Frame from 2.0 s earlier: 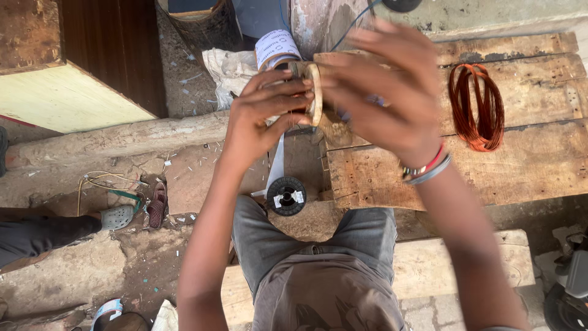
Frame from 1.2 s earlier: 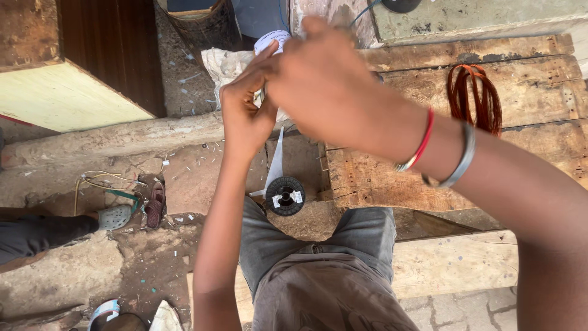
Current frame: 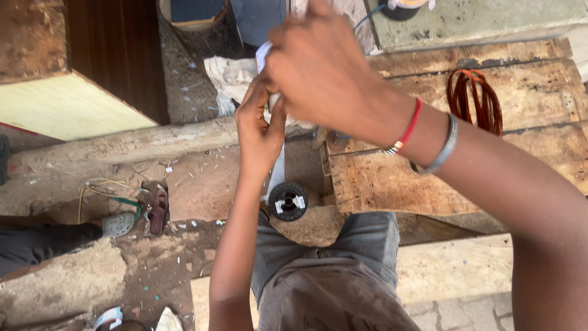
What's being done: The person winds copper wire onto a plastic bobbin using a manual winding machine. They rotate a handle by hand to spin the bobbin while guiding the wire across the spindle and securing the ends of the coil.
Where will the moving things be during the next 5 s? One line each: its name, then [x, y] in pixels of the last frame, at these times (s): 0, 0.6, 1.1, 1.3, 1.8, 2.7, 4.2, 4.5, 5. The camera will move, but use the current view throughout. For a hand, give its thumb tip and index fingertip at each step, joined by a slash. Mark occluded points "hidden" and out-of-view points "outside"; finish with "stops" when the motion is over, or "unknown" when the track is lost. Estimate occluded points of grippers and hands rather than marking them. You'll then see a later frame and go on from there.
copper wire coil: hidden [305, 92] [305, 92] [305, 92] [295, 84] [297, 75] [274, 89] [260, 154] [343, 237]
wooden winding arm with plastic bobbins: hidden [326, 99] [326, 99] [326, 99] [326, 99] [325, 76] [319, 86] stops
left hand: [280, 102]/[282, 86] [326, 153]/[325, 142] [266, 184]/[276, 179] [344, 192]/[343, 197] [305, 117]/[304, 123] [323, 25]/[298, 36] outside/[254, 32] [228, 103]/[240, 142] [329, 201]/[326, 204]
right hand: [284, 82]/[287, 78] [470, 162]/[458, 177] [371, 233]/[370, 228] [383, 151]/[390, 148] [365, 101]/[364, 106] [296, 128]/[283, 130] [276, 137]/[271, 133] [302, 162]/[300, 151] [337, 200]/[337, 202]

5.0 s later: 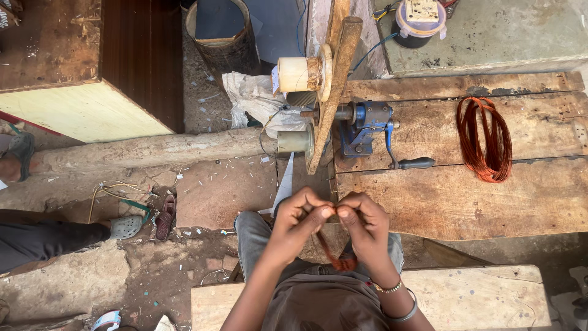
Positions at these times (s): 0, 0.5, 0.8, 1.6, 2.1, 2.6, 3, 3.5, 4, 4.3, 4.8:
copper wire coil: [336, 241] [333, 227] [310, 226] [337, 247] [341, 214] [311, 241] [330, 210] [335, 201] [483, 109] [459, 124] [459, 124]
left hand: [329, 210]/[326, 213] [323, 223]/[329, 216] [326, 227]/[334, 219] [326, 207]/[334, 199] [325, 207]/[336, 202] [326, 200]/[332, 198] [289, 196]/[287, 170] [281, 178]/[282, 174] [299, 178]/[292, 156] [285, 144]/[273, 120] [285, 165]/[296, 172]
right hand: [337, 210]/[337, 212] [354, 226]/[340, 214] [347, 217]/[345, 216] [346, 210]/[338, 206] [351, 194]/[349, 193] [339, 206]/[343, 202] [348, 211]/[344, 213] [400, 205]/[393, 212] [496, 157]/[495, 155] [484, 163]/[483, 160] [385, 143]/[387, 129]

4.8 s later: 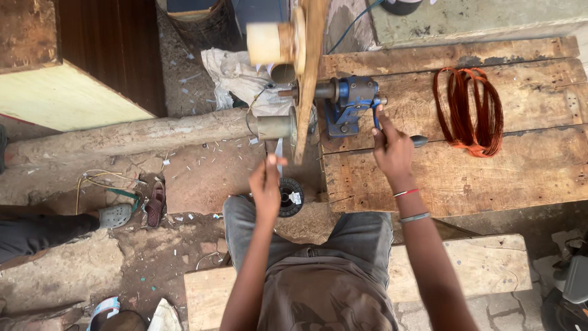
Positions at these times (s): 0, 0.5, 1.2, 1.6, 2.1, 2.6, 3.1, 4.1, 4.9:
wooden winding arm with plastic bobbins: [306, 86] [301, 92] [303, 93] [301, 92] [306, 95] [303, 98] [293, 101] [302, 104] [299, 106]
blue crank handle with black grip: [411, 141] [425, 133] [432, 63] [401, 45] [390, 96] [390, 137] [419, 133] [386, 70] [400, 147]
copper wire coil: hidden [280, 155] [284, 156] [278, 100] [280, 101] [282, 100] [279, 99] [289, 113] [294, 108]
left hand: [271, 158]/[283, 164] [284, 196]/[292, 208] [286, 197]/[295, 212] [287, 196]/[294, 214] [289, 196]/[294, 215] stops
right hand: [376, 128]/[378, 112] [383, 129]/[380, 108] [429, 34]/[421, 31] [396, 45]/[393, 37] [385, 104]/[380, 85] [382, 142]/[383, 132] [423, 133]/[417, 124] [386, 73]/[382, 62] [402, 144]/[392, 139]

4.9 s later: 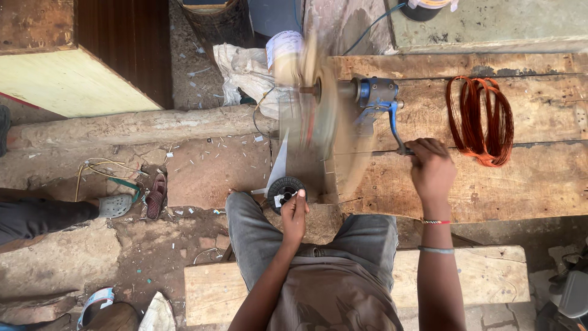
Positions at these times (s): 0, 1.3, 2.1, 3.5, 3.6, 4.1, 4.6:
wooden winding arm with plastic bobbins: [325, 101] [326, 107] [324, 96] [320, 90] [323, 92] [328, 95] [323, 92]
blue crank handle with black grip: [415, 150] [407, 89] [432, 144] [401, 138] [409, 146] [451, 117] [428, 58]
copper wire coil: [310, 106] [312, 115] [303, 97] [297, 86] [298, 90] [307, 94] [301, 89]
right hand: [416, 148]/[407, 142] [402, 89]/[398, 76] [435, 140]/[427, 136] [396, 136]/[393, 131] [402, 146]/[399, 140] [449, 116]/[445, 106] [423, 60]/[421, 48]

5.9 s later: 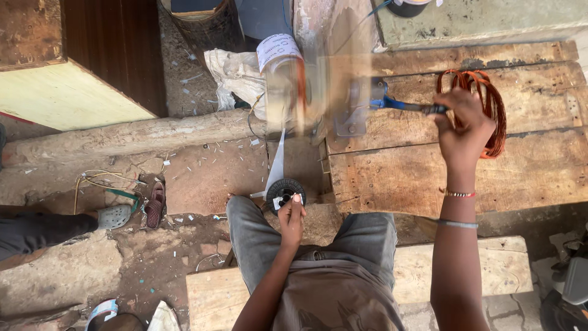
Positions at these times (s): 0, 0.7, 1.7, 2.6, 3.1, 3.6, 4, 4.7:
wooden winding arm with plastic bobbins: [318, 94] [316, 108] [314, 94] [315, 106] [316, 103] [311, 91] [316, 93] [315, 103]
blue crank handle with black grip: [441, 109] [395, 74] [436, 120] [396, 98] [407, 150] [440, 89] [418, 53] [393, 138]
copper wire coil: [301, 92] [298, 111] [288, 94] [293, 109] [292, 103] [290, 88] [294, 90] [290, 108]
right hand: [437, 103]/[434, 96] [395, 73]/[390, 64] [431, 121]/[429, 110] [390, 99]/[384, 89] [407, 146]/[402, 144] [435, 85]/[434, 77] [414, 57]/[410, 44] [391, 140]/[386, 133]

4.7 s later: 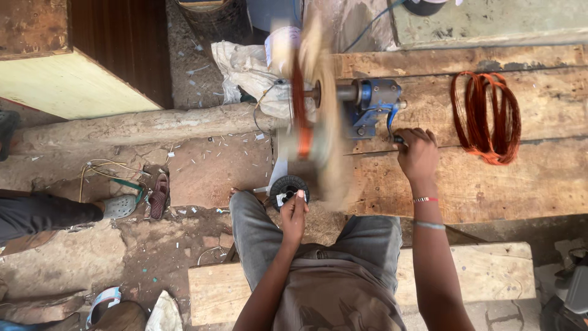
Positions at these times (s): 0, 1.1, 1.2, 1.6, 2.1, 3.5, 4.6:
blue crank handle with black grip: [404, 139] [427, 52] [417, 60] [401, 118] [431, 151] [401, 135] [432, 53]
copper wire coil: [300, 103] [298, 99] [301, 105] [299, 91] [310, 83] [307, 96] [298, 94]
right hand: [401, 140]/[397, 133] [424, 55]/[421, 44] [415, 63]/[412, 51] [399, 117]/[397, 111] [436, 148]/[427, 142] [402, 135]/[395, 129] [425, 58]/[426, 42]

